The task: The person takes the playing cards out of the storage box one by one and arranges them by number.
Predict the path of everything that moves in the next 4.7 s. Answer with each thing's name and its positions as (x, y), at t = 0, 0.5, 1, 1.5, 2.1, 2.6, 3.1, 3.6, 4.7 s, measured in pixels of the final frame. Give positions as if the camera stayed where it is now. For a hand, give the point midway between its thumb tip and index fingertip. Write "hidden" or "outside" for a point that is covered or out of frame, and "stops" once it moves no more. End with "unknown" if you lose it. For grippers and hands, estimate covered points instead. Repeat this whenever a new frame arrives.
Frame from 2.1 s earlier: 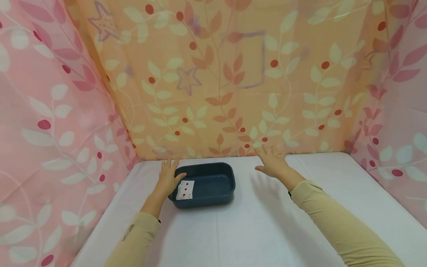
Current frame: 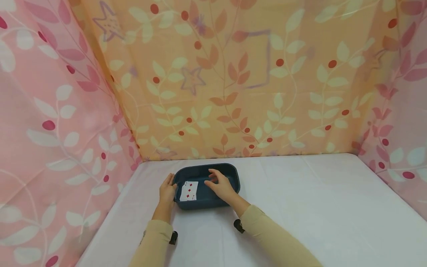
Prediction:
three of diamonds playing card: (189, 191) (189, 191) (188, 191) (189, 192) (189, 189) (189, 185) (197, 180) (209, 174) (228, 167)
right hand: (205, 177) (195, 185) (191, 191) (191, 192) (192, 185) (193, 181) (200, 174) (214, 169) (235, 162)

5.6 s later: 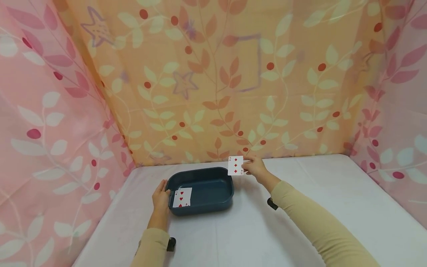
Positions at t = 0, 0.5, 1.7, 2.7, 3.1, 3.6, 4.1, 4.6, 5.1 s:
three of diamonds playing card: (236, 165) (243, 167) (243, 175) stops
right hand: (242, 161) (250, 163) (250, 175) (253, 171) (246, 168) (230, 168) (212, 175) (195, 185) (184, 195)

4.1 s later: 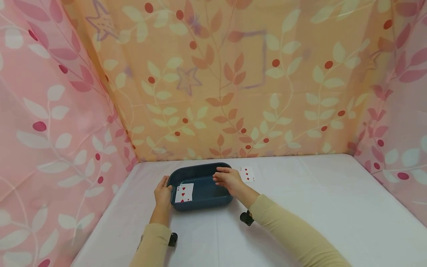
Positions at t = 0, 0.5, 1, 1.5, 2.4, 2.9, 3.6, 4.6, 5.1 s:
three of hearts playing card: (183, 194) (183, 194) (183, 194) (183, 194) (183, 195) (182, 194) (187, 183) (213, 177) (222, 174)
right hand: (215, 172) (197, 182) (186, 191) (187, 193) (187, 194) (185, 190) (191, 179) (218, 172) (226, 169)

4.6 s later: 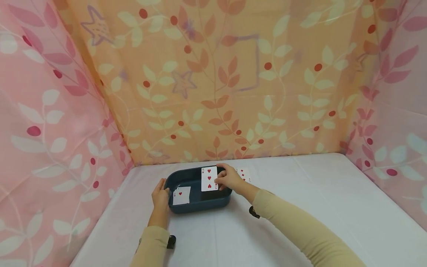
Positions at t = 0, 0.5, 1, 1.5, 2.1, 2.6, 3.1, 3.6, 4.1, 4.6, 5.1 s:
three of hearts playing card: (209, 179) (218, 175) (229, 172) (240, 170) (256, 168) (263, 169) (265, 170) stops
right hand: (214, 174) (223, 170) (235, 168) (247, 166) (263, 166) (270, 170) (274, 171) (275, 172) (277, 171) (276, 168) (264, 168)

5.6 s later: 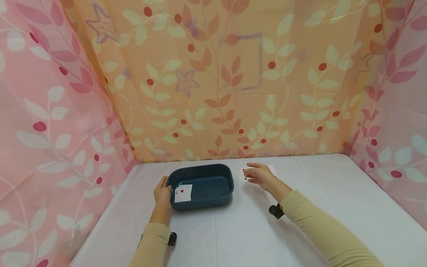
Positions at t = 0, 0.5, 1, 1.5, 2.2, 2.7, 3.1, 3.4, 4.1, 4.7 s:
two of hearts playing card: (183, 194) (183, 194) (183, 194) (183, 194) (183, 194) (183, 194) (184, 194) (183, 194) (190, 187) (202, 184)
right hand: (247, 168) (235, 169) (223, 172) (210, 177) (187, 191) unknown

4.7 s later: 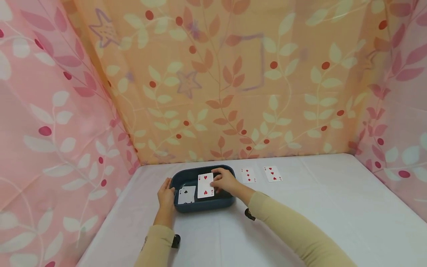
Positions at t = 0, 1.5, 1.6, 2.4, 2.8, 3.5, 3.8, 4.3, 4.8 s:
two of hearts playing card: (206, 185) (230, 182) (231, 182) (241, 184) (248, 186) (253, 192) stops
right hand: (209, 179) (235, 175) (236, 175) (246, 178) (253, 180) (259, 187) (260, 189) stops

